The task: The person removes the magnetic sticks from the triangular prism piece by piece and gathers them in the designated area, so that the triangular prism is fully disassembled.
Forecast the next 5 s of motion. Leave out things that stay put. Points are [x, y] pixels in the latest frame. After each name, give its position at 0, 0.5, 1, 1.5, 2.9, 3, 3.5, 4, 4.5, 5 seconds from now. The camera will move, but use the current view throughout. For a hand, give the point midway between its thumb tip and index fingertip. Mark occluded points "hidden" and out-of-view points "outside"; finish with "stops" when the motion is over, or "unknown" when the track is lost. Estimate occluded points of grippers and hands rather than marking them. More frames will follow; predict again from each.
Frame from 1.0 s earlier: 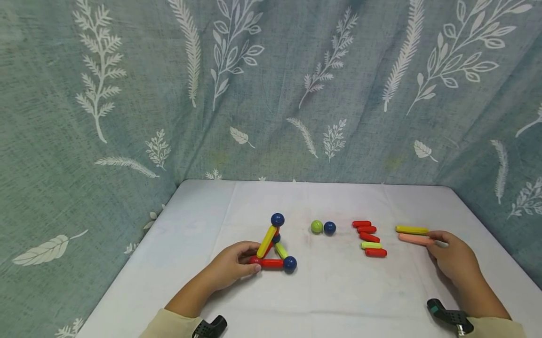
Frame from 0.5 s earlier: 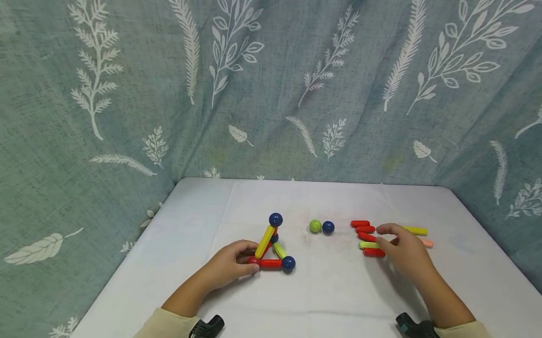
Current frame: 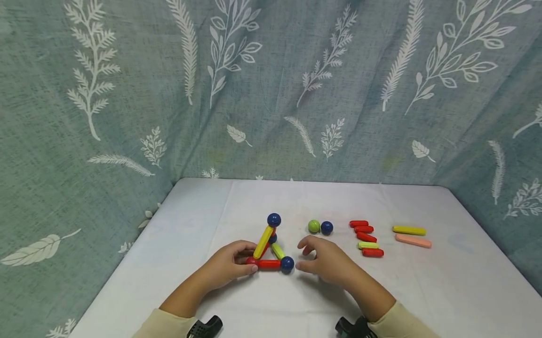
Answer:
magnetic stick and ball structure: [270, 253] [269, 252] [270, 259] stops
long yellow magnetic stick: [263, 242] [263, 242] [266, 255] [273, 261] [275, 255] [277, 254] [282, 247] [283, 250] [282, 255] [291, 250]
blue magnetic ball: [274, 220] [274, 220] [259, 230] [256, 243] [253, 243] [253, 243] [258, 239] [263, 238] stops
short red magnetic stick: [274, 231] [274, 231] [256, 243] [254, 257] stops
red magnetic ball: [251, 262] [250, 263] [275, 280] [288, 285] [288, 276] stops
short red magnetic stick: [269, 265] [268, 265] [283, 263] hidden hidden hidden [282, 260] stops
left hand: [250, 258] [250, 256] [247, 247] [248, 267] stops
right hand: [287, 257] [274, 264] [281, 246] [266, 266] [270, 262] [271, 258] [279, 249] [278, 255] [279, 256] [288, 250]

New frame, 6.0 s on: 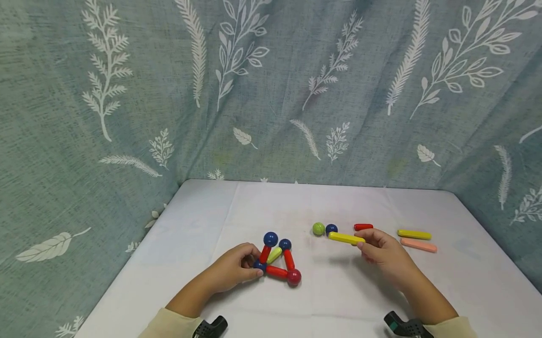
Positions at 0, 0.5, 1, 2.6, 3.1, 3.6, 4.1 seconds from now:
long yellow magnetic stick: [346, 238] [379, 241] [404, 242] [423, 248] [421, 249] [421, 249] hidden
right hand: [343, 237] [376, 237] [402, 240] [425, 247] [423, 249] [425, 248] [385, 234]

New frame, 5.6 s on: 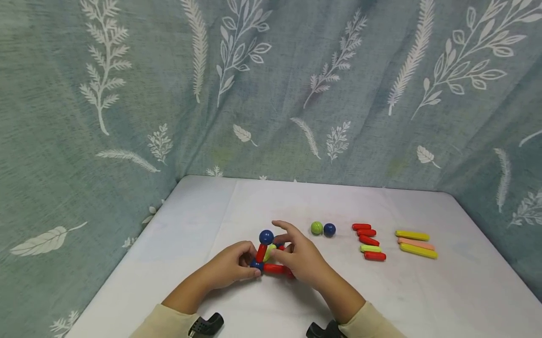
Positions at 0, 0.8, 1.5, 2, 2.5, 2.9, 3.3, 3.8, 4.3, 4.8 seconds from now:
blue magnetic ball: [266, 237] [276, 244] [279, 245] [283, 249] [287, 249] [290, 246] [297, 245] [312, 243] [317, 241] [319, 240]
right hand: [261, 235] [261, 243] [261, 245] [263, 249] [266, 250] [270, 247] [279, 245] [296, 242] [303, 240] [307, 239]

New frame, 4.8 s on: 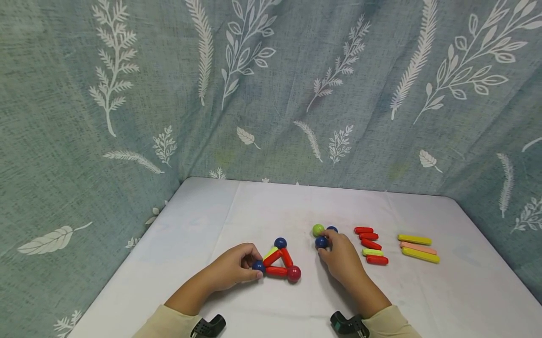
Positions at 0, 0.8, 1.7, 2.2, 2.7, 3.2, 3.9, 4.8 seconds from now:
short red magnetic stick: [273, 258] [273, 258] [273, 259] [275, 264] [279, 261] [304, 248] [350, 246] [377, 263]
right hand: [309, 242] [283, 242] [267, 259] [267, 265] [272, 259] [298, 249] [344, 247] [370, 262]

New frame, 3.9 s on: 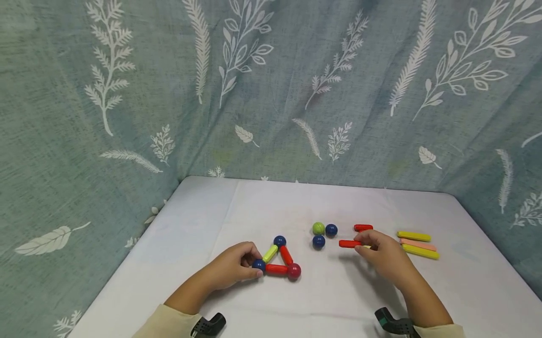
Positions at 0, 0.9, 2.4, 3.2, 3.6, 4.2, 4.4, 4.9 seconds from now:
short red magnetic stick: [350, 243] [377, 260] stops
right hand: [343, 245] [369, 260] [322, 259] [279, 267] [276, 267] [275, 269] [274, 271] [273, 273]

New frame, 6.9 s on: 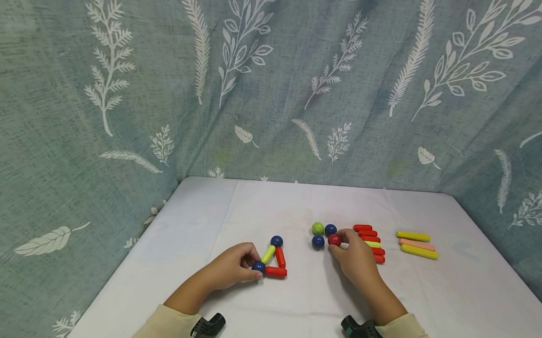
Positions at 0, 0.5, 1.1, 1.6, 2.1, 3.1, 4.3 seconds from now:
short red magnetic stick: [280, 257] [280, 257] [280, 257] [280, 257] [280, 255] [290, 249] [292, 253]
right hand: [322, 240] [322, 242] [314, 240] [284, 260] [273, 262] [279, 251] [282, 253]

